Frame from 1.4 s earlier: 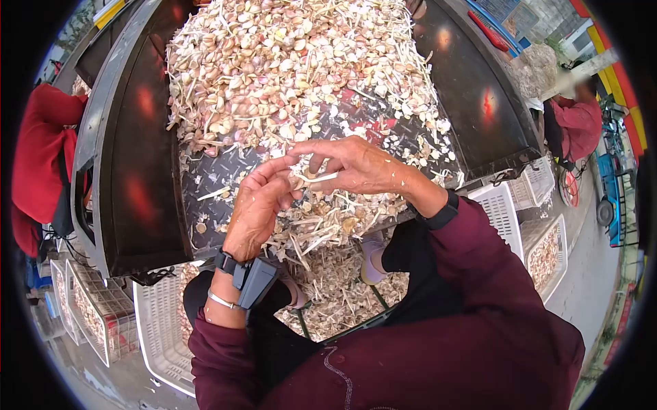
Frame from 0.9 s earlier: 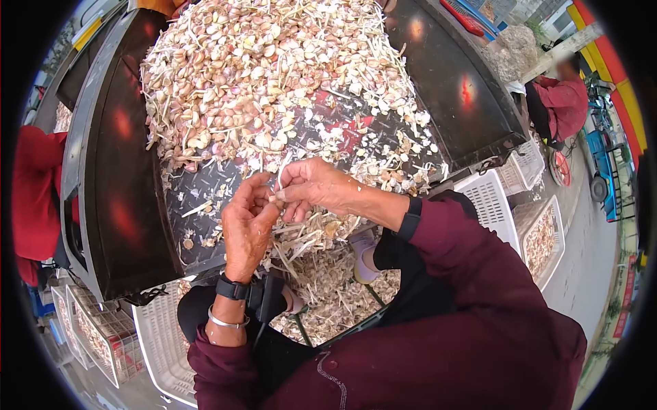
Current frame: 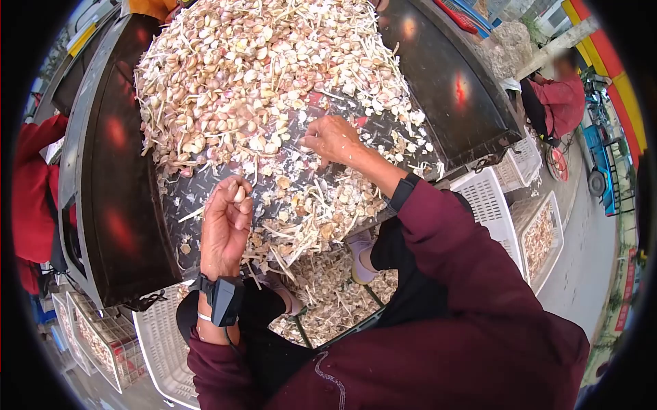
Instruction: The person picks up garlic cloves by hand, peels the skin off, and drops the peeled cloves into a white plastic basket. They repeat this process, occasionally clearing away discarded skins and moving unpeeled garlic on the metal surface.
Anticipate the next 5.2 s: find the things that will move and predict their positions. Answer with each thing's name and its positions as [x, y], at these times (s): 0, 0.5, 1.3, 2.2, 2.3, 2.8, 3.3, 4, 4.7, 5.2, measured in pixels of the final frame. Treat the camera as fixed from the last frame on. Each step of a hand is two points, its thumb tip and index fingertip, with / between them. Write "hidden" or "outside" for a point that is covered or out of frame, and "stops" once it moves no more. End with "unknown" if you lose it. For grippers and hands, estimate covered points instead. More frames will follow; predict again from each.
small garlic clove: hidden [271, 188] [258, 184] hidden hidden hidden hidden hidden hidden hidden
pale garlic clove: hidden hidden hidden hidden hidden hidden [253, 179] [247, 176] [246, 191] [245, 204]
left hand: [231, 182]/[238, 182] [269, 189]/[268, 184] [255, 185]/[257, 170] [237, 181]/[248, 182] [235, 181]/[246, 182] [240, 181]/[250, 181] [241, 180]/[248, 181] [246, 191]/[241, 174] outside [238, 217]/[250, 187]
right hand: [302, 147]/[308, 147] [275, 186]/[275, 180] [268, 165]/[263, 155] [304, 121]/[286, 116] [309, 116]/[290, 114] [290, 125]/[284, 126] [252, 172]/[244, 174] [254, 161]/[250, 172] [335, 391]/[324, 402] [259, 233]/[242, 208]

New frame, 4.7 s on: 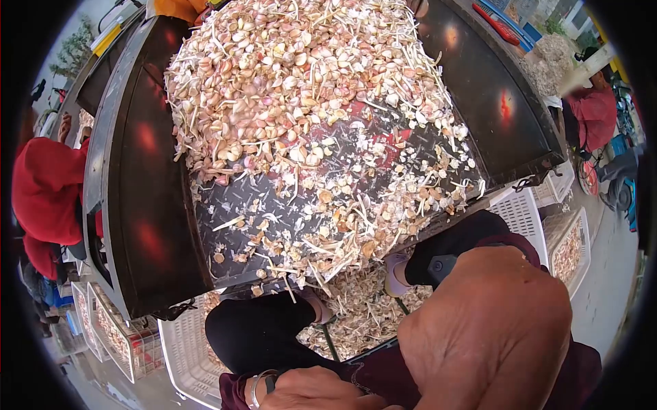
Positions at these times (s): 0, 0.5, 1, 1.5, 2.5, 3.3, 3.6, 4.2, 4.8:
pale garlic clove: [295, 218] [295, 234] hidden hidden hidden hidden hidden hidden hidden
garlic clove: hidden hidden hidden [289, 200] [336, 200] hidden hidden hidden hidden
handful of peeled garlic cloves: hidden hidden [262, 217] hidden hidden hidden hidden [283, 222] [277, 221]
left hand: outside [286, 246]/[298, 211] [259, 199]/[271, 193] [289, 205]/[293, 193] [278, 218]/[274, 208] [278, 210]/[270, 210] [234, 198]/[236, 201] [268, 200]/[291, 203] [271, 199]/[284, 200]
right hand: outside [312, 269]/[296, 244] [331, 116]/[322, 112] [290, 195]/[294, 191] [332, 201]/[328, 201] [341, 144]/[332, 136] [323, 160]/[328, 150] [304, 124]/[301, 120] [325, 128]/[318, 127]

